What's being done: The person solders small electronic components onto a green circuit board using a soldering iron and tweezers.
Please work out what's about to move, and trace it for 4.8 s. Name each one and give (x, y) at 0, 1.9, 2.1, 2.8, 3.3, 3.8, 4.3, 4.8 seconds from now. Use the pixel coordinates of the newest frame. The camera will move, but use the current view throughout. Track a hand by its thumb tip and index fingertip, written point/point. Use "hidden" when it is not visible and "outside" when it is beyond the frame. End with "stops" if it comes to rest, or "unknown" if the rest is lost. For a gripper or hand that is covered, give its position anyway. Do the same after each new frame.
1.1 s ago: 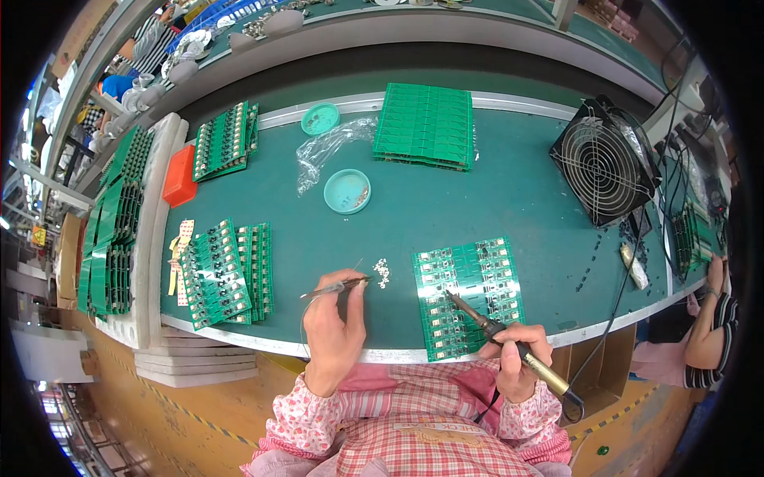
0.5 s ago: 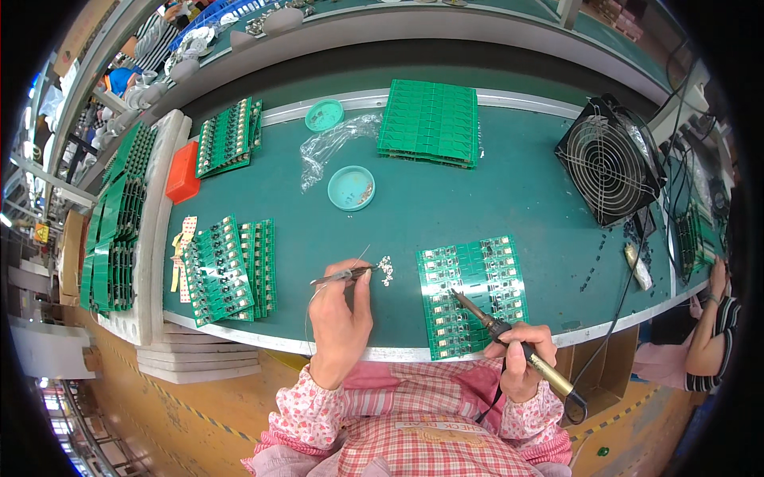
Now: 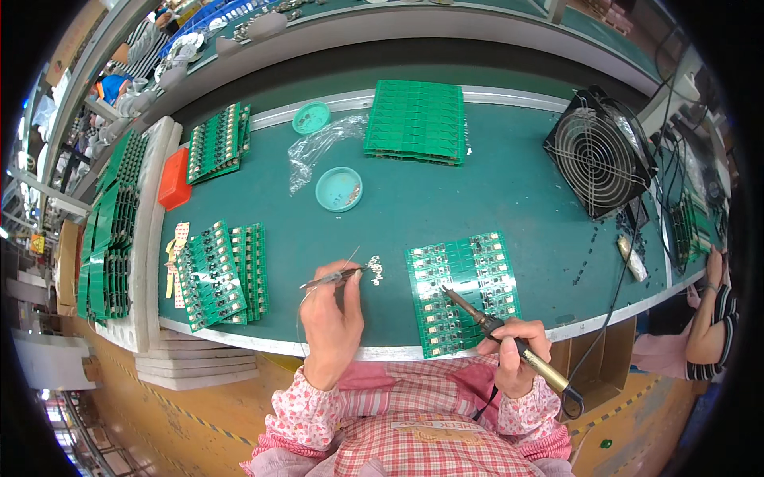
soldering iron with gold and black handle: (513, 343) (513, 356) (513, 357) (499, 352) (495, 354) (473, 369) (506, 348) (490, 363)
metal tweezers: (333, 278) (396, 309) (397, 310) stops
left hand: (353, 277)/(353, 273) (408, 310)/(414, 299) stops
right hand: (498, 338)/(498, 333) (502, 359)/(499, 347) (499, 357)/(496, 346) (474, 343)/(477, 337) (466, 348)/(471, 339) (451, 357)/(456, 345) (482, 339)/(484, 334) (466, 356)/(468, 350)

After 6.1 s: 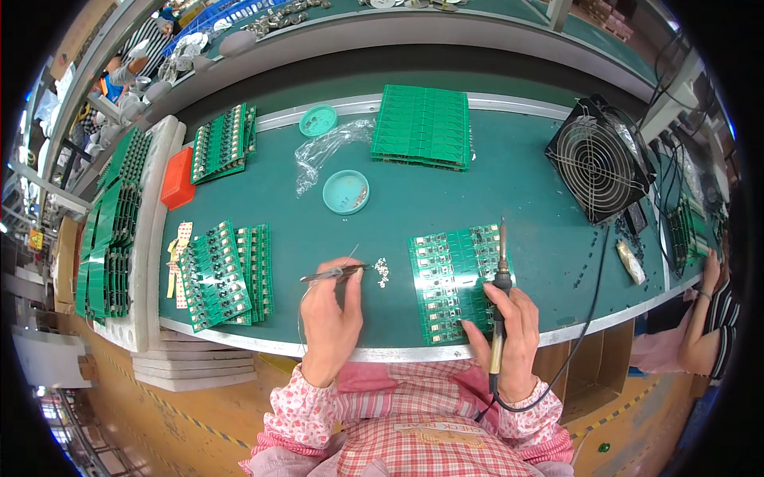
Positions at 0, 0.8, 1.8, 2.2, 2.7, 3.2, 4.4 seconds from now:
soldering iron with gold and black handle: (500, 308) (506, 312) (512, 323) (511, 323) (514, 354) (508, 360) (490, 359)
metal tweezers: (335, 273) (338, 273) (384, 310) (387, 311) (394, 309) stops
left hand: (354, 275)/(353, 269) (358, 276)/(356, 271) (404, 309)/(410, 300) (407, 308)/(413, 299) stops
right hand: (466, 326)/(489, 288) (473, 325)/(494, 293) (480, 326)/(502, 300) (480, 328)/(502, 302) (492, 353)/(498, 341) (492, 370)/(496, 351) (467, 354)/(469, 345)

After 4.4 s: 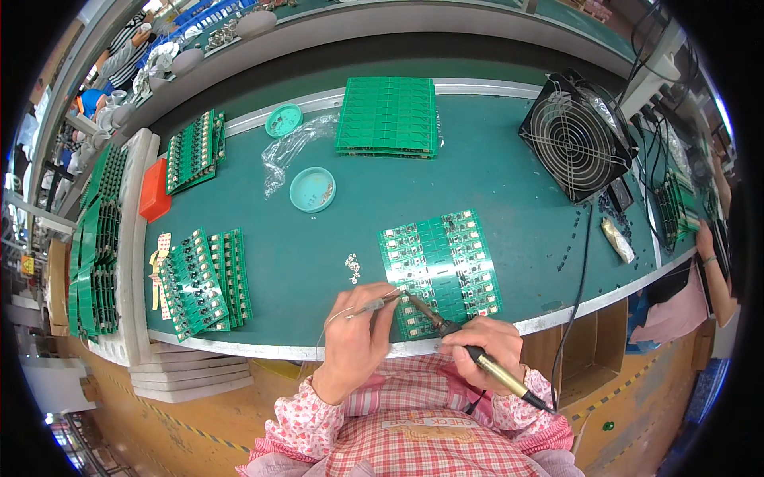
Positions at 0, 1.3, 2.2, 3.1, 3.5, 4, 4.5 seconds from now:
soldering iron with gold and black handle: (473, 351) (601, 326) (477, 342) (522, 350) (620, 329) (630, 197) (474, 336)
metal tweezers: (374, 305) (361, 306) hidden (372, 305) (356, 304) (322, 310) (375, 348)
right hand: (448, 346)/(449, 338) (597, 320)/(596, 308) (453, 339)/(457, 330) (504, 346)/(505, 337) (621, 331)/(622, 313) (627, 183)/(630, 171) (458, 341)/(463, 326)

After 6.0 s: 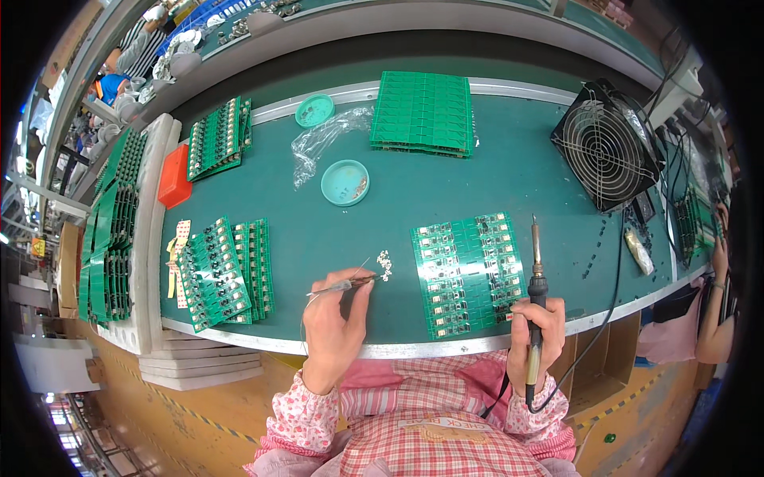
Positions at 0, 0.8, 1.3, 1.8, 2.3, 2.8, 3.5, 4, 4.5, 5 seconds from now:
soldering iron with gold and black handle: (536, 312) (536, 321) (532, 326) (533, 332) (524, 367) (520, 366) (511, 354) (506, 360) (496, 366) (468, 381)
metal tweezers: (343, 285) (385, 310) (395, 314) (397, 314) (400, 314) (402, 313) (405, 313) stops
left hand: (363, 286)/(363, 279) (407, 309)/(409, 301) (416, 314)/(420, 302) (415, 312)/(419, 302) (417, 314)/(420, 302) stops
right hand: (511, 316)/(516, 307) (512, 313)/(524, 305) (508, 315)/(519, 306) (511, 324)/(519, 312) (512, 380)/(515, 355) (505, 381)/(504, 356) (486, 346)/(490, 339) (477, 353)/(482, 343) (465, 358)/(475, 347) (445, 367)/(454, 355)

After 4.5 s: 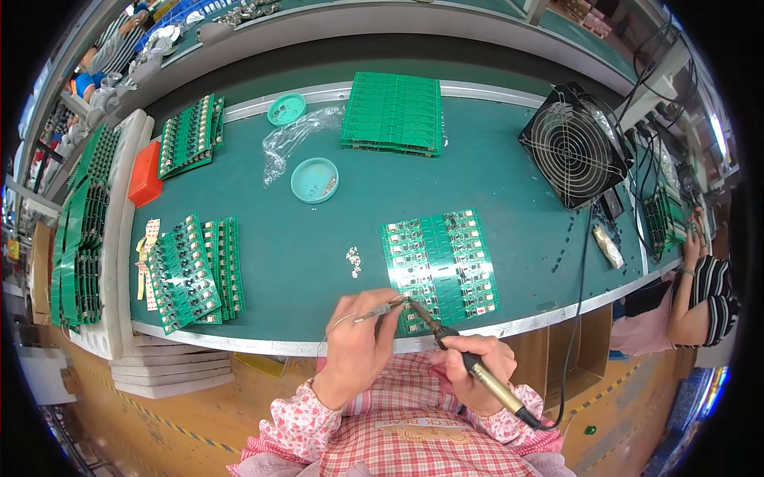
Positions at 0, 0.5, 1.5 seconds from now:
soldering iron with gold and black handle: (470, 360) (443, 376) (481, 329)
left hand: (394, 310)/(397, 300) (392, 311)/(394, 300) (387, 296)/(377, 288)
right hand: (439, 354)/(448, 341) (419, 363)/(427, 351) (458, 303)/(462, 295)

